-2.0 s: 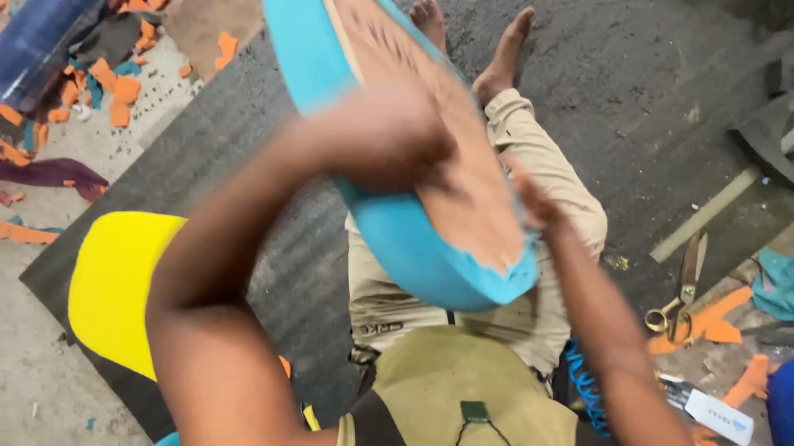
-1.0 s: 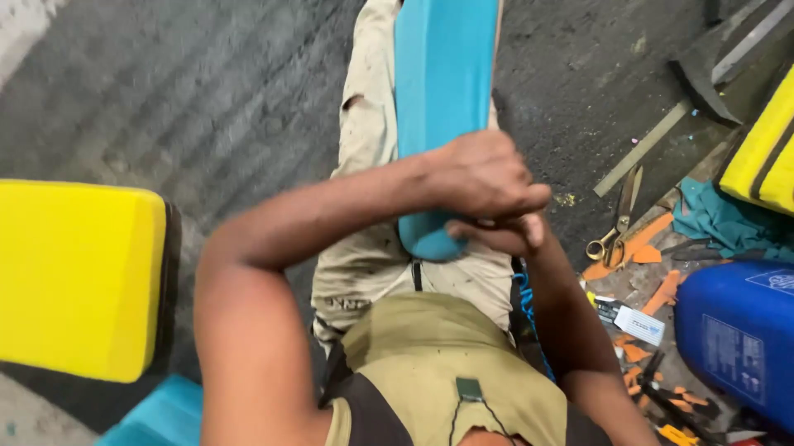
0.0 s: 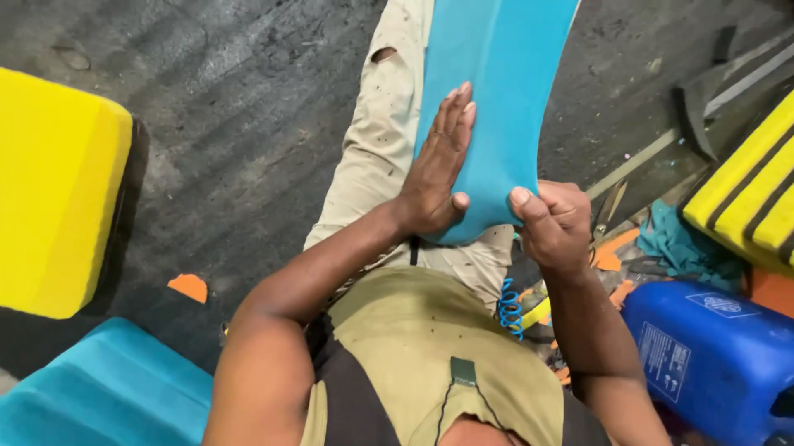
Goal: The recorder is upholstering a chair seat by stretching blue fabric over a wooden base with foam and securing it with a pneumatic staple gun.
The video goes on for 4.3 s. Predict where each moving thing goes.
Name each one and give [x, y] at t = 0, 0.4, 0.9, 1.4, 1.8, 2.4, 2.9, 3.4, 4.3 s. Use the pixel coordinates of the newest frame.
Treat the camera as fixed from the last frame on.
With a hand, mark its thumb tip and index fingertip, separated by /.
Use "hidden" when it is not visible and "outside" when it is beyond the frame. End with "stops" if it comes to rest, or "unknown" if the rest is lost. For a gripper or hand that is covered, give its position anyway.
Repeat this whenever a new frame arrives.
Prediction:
blue fabric-covered chair seat: [490, 111] [466, 109] [403, 85] [404, 96] [415, 92] [414, 97] [497, 106] [522, 104] [540, 80]
teal pneumatic staple gun: [538, 221] [538, 221] [538, 221] [515, 203] [544, 196] [463, 155] [546, 189] hidden hidden
left hand: [467, 196]/[466, 103] [434, 148]/[418, 59] [370, 150]/[297, 73] [388, 133]/[320, 66] [402, 136]/[333, 73] [397, 146]/[338, 73] [466, 168]/[395, 78] [495, 65]/[503, 31] [597, 16]/[609, 8]
right hand: [520, 189]/[519, 218] [498, 141]/[488, 162] [382, 147]/[395, 175] [506, 219]/[521, 206] [522, 200]/[529, 197] [459, 185]/[457, 164] [538, 193]/[557, 190] [537, 95]/[574, 85] [561, 66]/[573, 89]

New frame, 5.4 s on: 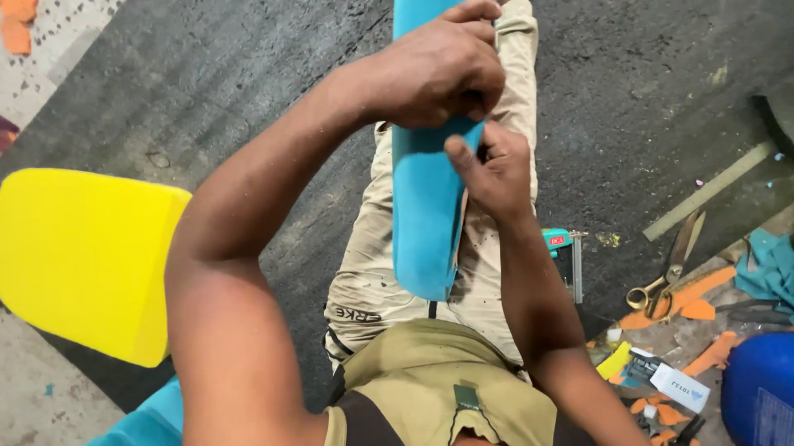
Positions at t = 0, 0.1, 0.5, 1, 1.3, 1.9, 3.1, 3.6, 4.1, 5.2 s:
blue fabric-covered chair seat: [434, 149] [432, 155] [435, 143] [428, 133] [425, 117] [432, 122] [432, 148] [448, 152] [504, 154] [461, 139]
teal pneumatic staple gun: [562, 255] [562, 255] [562, 255] [562, 255] [562, 255] [598, 216] [475, 188] [598, 211] [597, 263] [597, 263]
left hand: [471, 111]/[473, 113] [475, 111]/[472, 112] [431, 138]/[406, 84] [403, 136]/[348, 73] [399, 120]/[333, 60] [417, 128]/[344, 65] [416, 145]/[344, 80] [464, 154]/[385, 84] [498, 74]/[491, 21] [473, 49]/outside
right hand: [456, 137]/[465, 148] [465, 133]/[476, 160] [464, 128]/[465, 151] [421, 121]/[421, 142] [529, 192]/[540, 180] [568, 218]/[584, 214] [465, 219]/[466, 186] [574, 226]/[593, 219] [545, 78]/[563, 100] [508, 44]/[510, 72]

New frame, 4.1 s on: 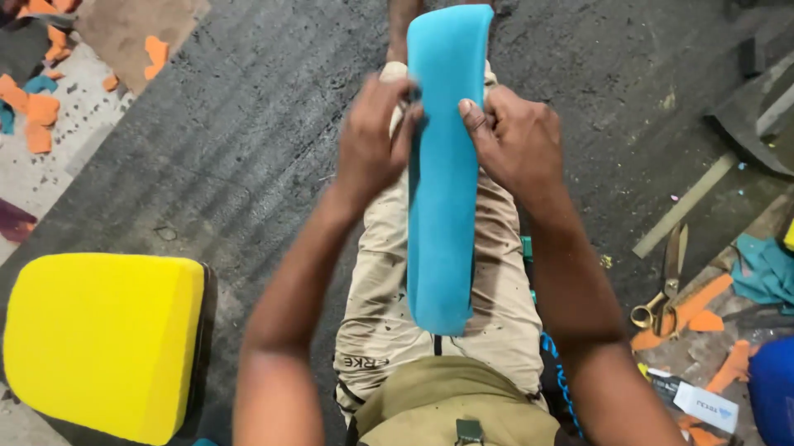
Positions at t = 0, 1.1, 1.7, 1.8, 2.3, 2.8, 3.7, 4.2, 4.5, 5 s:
blue fabric-covered chair seat: [444, 171] [407, 162] [358, 171] [362, 165] [379, 166] [380, 182] [386, 184] [394, 170] [415, 173] [422, 186]
teal pneumatic staple gun: [527, 254] [527, 254] [527, 254] [527, 254] [533, 247] [438, 102] [435, 145] [557, 198] [528, 269] [528, 269]
left hand: [424, 106]/[411, 66] [404, 89]/[378, 29] [328, 105]/[259, 58] [323, 102]/[254, 54] [355, 100]/[277, 51] [357, 114]/[278, 59] [362, 112]/[286, 56] [389, 108]/[305, 49] [450, 134]/[349, 52] [467, 151]/[374, 54]
right hand: [465, 105]/[487, 122] [434, 83]/[440, 105] [351, 101]/[357, 116] [401, 140]/[404, 142] [524, 252]/[542, 249] [423, 136]/[422, 105] [422, 177]/[417, 148] [529, 211]/[543, 204] [514, 187]/[526, 179] [499, 17]/[500, 36]

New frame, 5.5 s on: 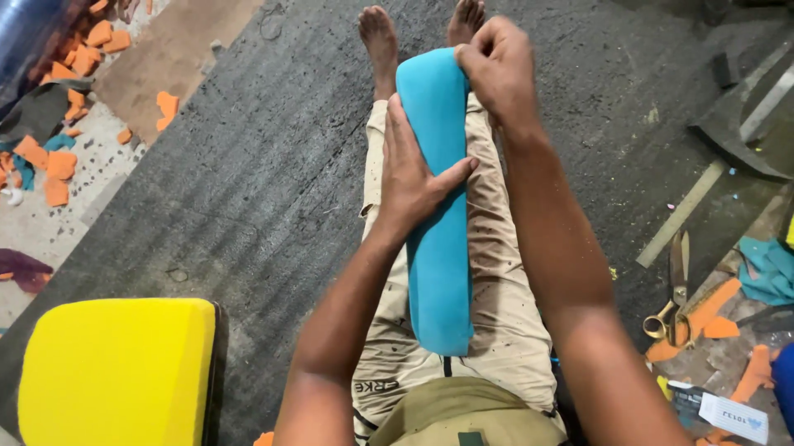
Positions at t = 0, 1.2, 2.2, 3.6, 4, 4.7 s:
blue fabric-covered chair seat: [438, 198] [391, 197] [396, 197] [401, 203] [446, 184] [430, 197]
teal pneumatic staple gun: [540, 275] [540, 275] [552, 238] [546, 210] [560, 276] [560, 276]
left hand: [475, 162]/[393, 95] [374, 65]/[332, 38] [373, 76]/[368, 77] [371, 102]/[351, 59] [437, 226]/[400, 184] [456, 263]/[404, 222]
right hand: [459, 47]/[473, 56] [403, 42]/[402, 64] [536, 252]/[547, 242] [534, 225]/[551, 220] [477, 222]/[477, 203] [475, 233]/[484, 201]

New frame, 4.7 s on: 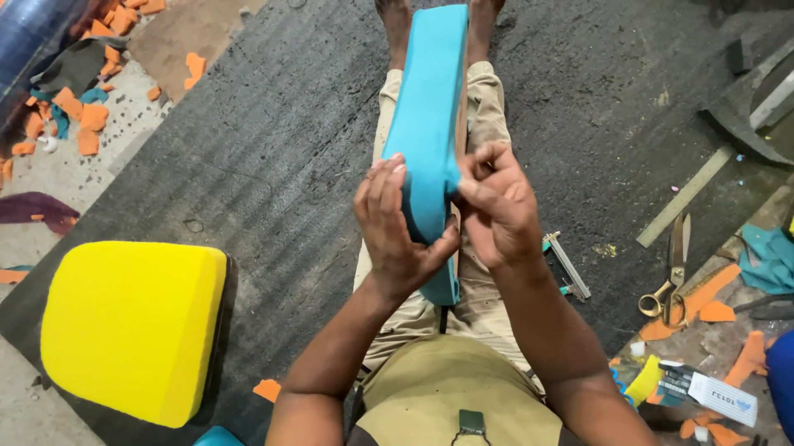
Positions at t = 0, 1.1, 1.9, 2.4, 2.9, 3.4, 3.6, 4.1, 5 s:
blue fabric-covered chair seat: [428, 149] [415, 152] [420, 125] [398, 132] [403, 134] [409, 128] [411, 129] [413, 147] [417, 122]
teal pneumatic staple gun: [561, 264] [561, 264] [561, 264] [559, 251] [499, 166] [443, 153] [446, 160] [581, 169] [531, 232]
left hand: [451, 219]/[400, 169] [419, 203]/[401, 150] [380, 153]/[356, 113] [384, 150]/[352, 113] [384, 154]/[350, 114] [384, 172]/[349, 115] [380, 176]/[349, 113] [446, 248]/[368, 213] [420, 97]/[373, 56]
right hand: [471, 187]/[483, 157] [413, 174]/[421, 172] [474, 186]/[469, 180] [555, 258]/[563, 247] [489, 197]/[490, 175] [449, 198]/[440, 167] [447, 202]/[441, 175] [550, 192]/[562, 177] [424, 168]/[435, 168]

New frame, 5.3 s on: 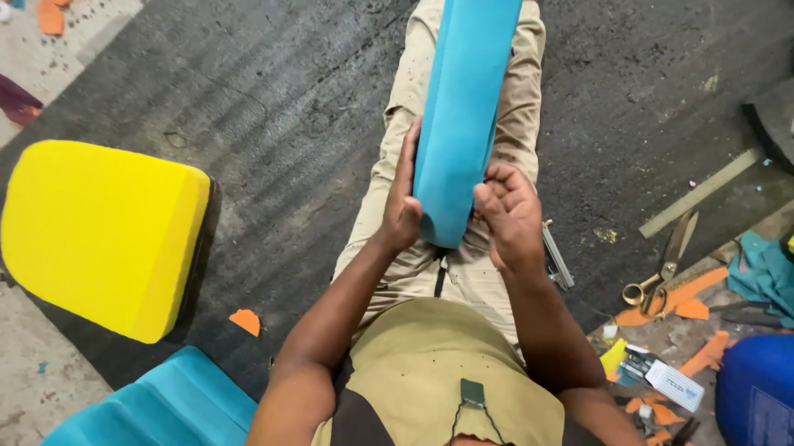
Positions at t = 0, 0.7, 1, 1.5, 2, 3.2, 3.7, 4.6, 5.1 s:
blue fabric-covered chair seat: [464, 118] [498, 112] [519, 120] [539, 125] [481, 126] [462, 98] [458, 106] [485, 120] [475, 118]
teal pneumatic staple gun: [555, 255] [555, 255] [555, 255] [555, 255] [555, 255] [555, 255] [555, 255] [610, 209] [508, 151]
left hand: [407, 195]/[413, 120] [458, 199]/[445, 116] [488, 218]/[470, 129] [513, 246]/[505, 152] [453, 219]/[434, 113] [425, 138]/[424, 131] [404, 140]/[373, 82] [447, 143]/[418, 83] [428, 156]/[408, 85]
right hand: [482, 185]/[488, 178] [513, 183]/[519, 182] [546, 192]/[556, 185] [592, 202]/[588, 196] [509, 167]/[505, 189] [437, 141]/[437, 126] [414, 140]/[413, 142] [589, 230]/[600, 227] [505, 187]/[510, 172]

